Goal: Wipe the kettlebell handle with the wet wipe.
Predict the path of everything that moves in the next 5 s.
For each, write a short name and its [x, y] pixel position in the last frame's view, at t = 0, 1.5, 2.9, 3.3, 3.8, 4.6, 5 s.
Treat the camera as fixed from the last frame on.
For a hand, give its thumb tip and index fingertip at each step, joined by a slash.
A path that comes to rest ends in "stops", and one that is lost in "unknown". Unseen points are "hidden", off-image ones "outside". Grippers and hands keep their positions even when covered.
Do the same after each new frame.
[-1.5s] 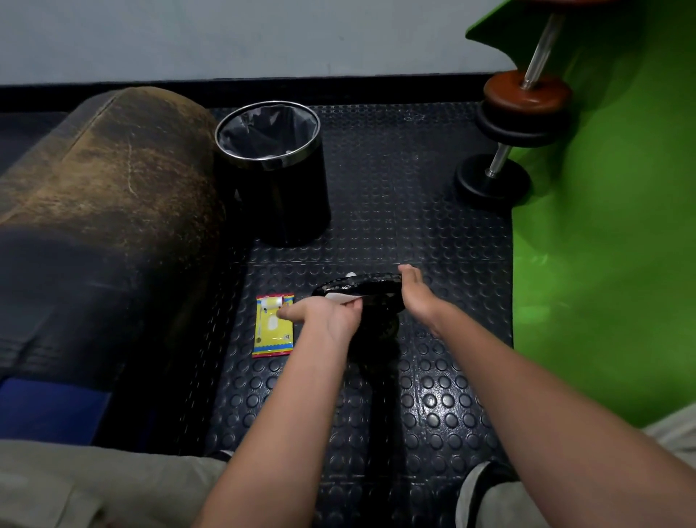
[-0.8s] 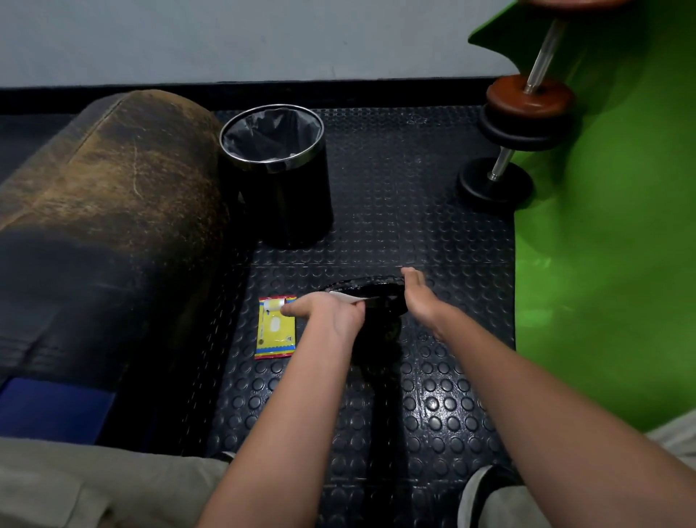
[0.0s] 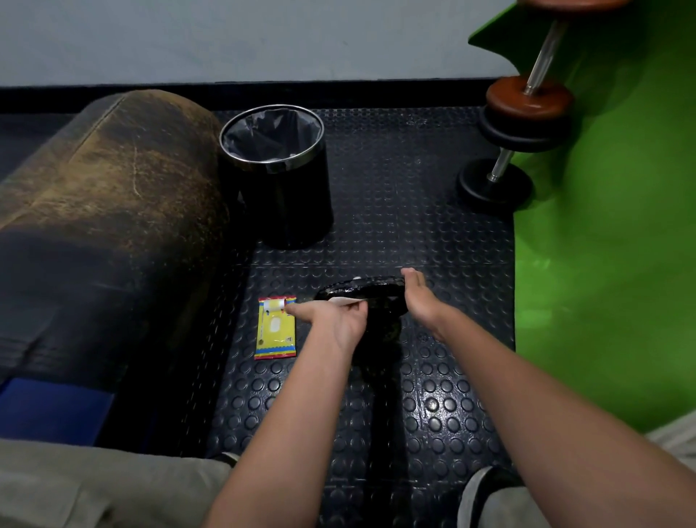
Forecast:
white wet wipe: [344, 300] [366, 298] [357, 286] [306, 304] [321, 283] [370, 284] [347, 294]
left hand: [294, 293]/[346, 280] [311, 286]/[373, 283] [318, 261]/[357, 269] [310, 265]/[334, 284] [310, 284]/[327, 288] [356, 278]/[364, 283] [346, 274]/[337, 280]

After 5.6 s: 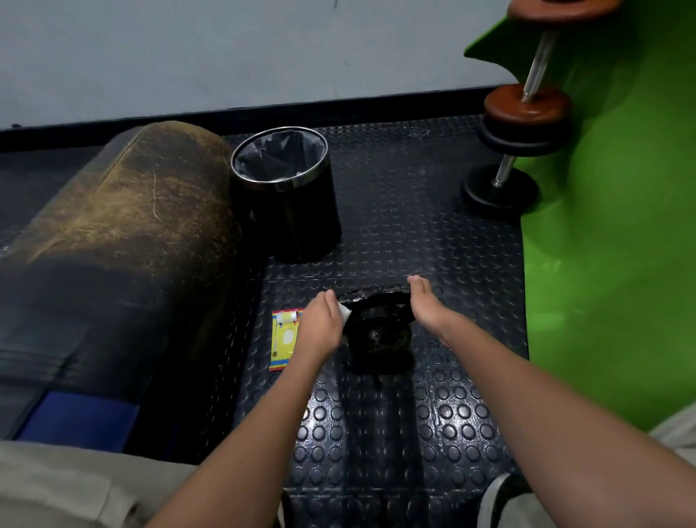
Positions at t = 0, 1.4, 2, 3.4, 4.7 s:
white wet wipe: [343, 311] [350, 302] [382, 297] [403, 294] [373, 289]
left hand: [330, 290]/[336, 312] [336, 293]/[344, 312] [369, 292]/[367, 295] [387, 296]/[384, 287] [349, 287]/[355, 298]
right hand: [417, 277]/[414, 275] [418, 278]/[412, 276] [421, 284]/[402, 283] [419, 284]/[409, 281] [422, 282]/[411, 280]

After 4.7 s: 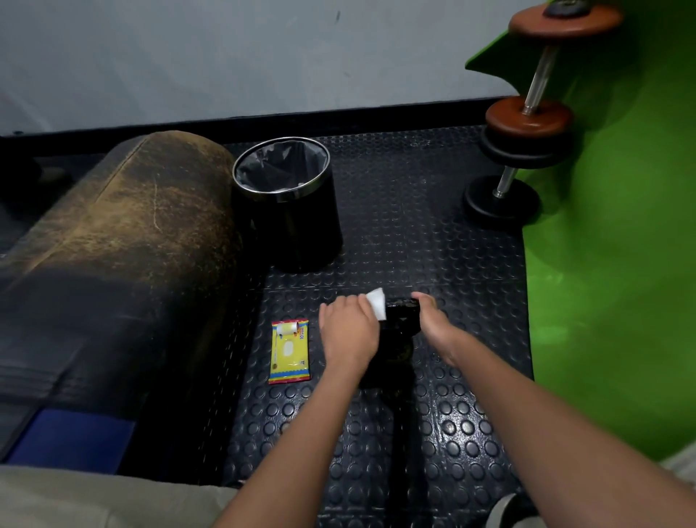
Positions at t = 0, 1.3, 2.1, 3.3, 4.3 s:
white wet wipe: [375, 303] [378, 309] [408, 291] [386, 302] [358, 304]
left hand: [352, 300]/[357, 311] [337, 306]/[349, 310] stops
right hand: [425, 296]/[414, 293] [395, 307]/[388, 294] [423, 292]/[411, 310] [399, 297]/[390, 313] [378, 289]/[379, 314]

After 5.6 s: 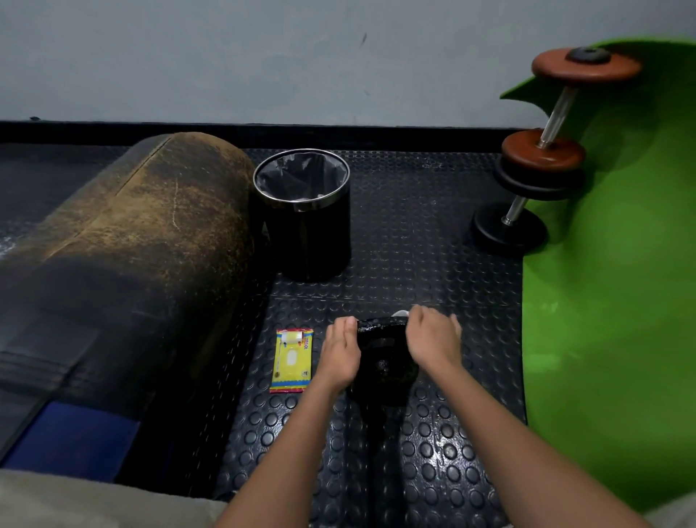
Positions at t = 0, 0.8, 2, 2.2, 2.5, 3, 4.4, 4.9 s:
white wet wipe: [402, 314] [384, 321] [395, 320] [364, 332] [408, 319] [407, 322] [418, 314] [407, 321]
right hand: [425, 305]/[413, 332] [403, 309]/[393, 325] [413, 303]/[404, 332] [373, 314]/[371, 330] [422, 310]/[410, 330] [417, 313]/[406, 324] [430, 311]/[412, 321] [413, 317]/[406, 311]

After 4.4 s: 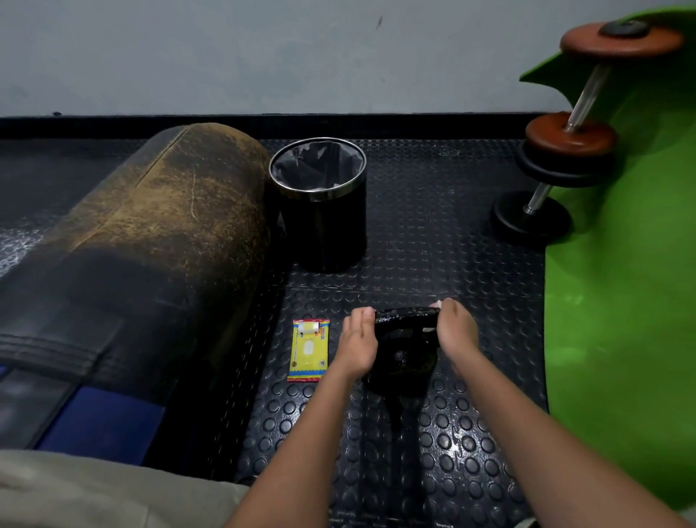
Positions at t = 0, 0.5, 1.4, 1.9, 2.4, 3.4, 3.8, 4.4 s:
white wet wipe: [437, 305] [426, 312] [441, 304] [442, 306] [400, 314] [435, 302] [399, 318] [390, 317]
right hand: [450, 302]/[431, 313] [433, 308]/[425, 302] [454, 305]/[438, 312] [451, 308]/[436, 311] [414, 309]/[405, 310] [451, 304]/[437, 321] [414, 316]/[405, 307] [405, 313]/[397, 311]

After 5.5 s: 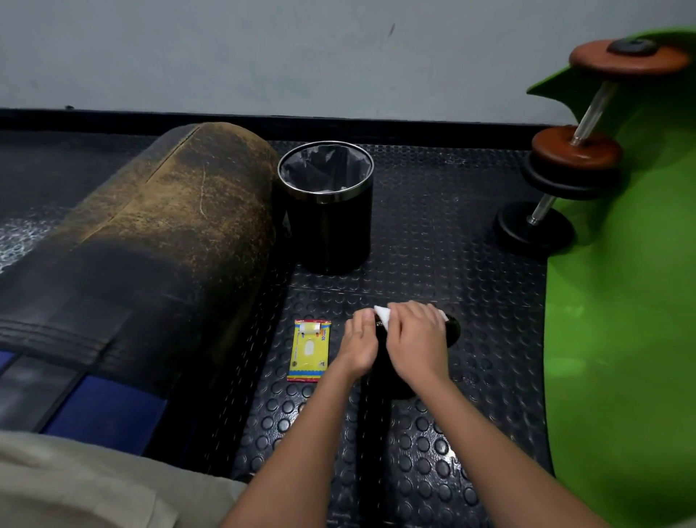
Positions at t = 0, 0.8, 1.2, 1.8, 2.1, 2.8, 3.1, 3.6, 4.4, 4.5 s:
white wet wipe: [383, 316] [383, 322] [411, 322] [375, 320] [416, 319] [414, 321] [380, 325] [396, 322] [381, 324] [373, 330]
left hand: [367, 310]/[375, 312] [367, 312]/[375, 315] [397, 292]/[385, 291] [361, 314]/[368, 332] [404, 310]/[405, 310] [404, 316]/[404, 310] [367, 307]/[369, 335] [385, 318]/[387, 308] [371, 315]/[379, 324] [357, 313]/[362, 340]
right hand: [398, 313]/[390, 316] [394, 321]/[388, 309] [427, 310]/[420, 305] [445, 307]/[429, 303] stops

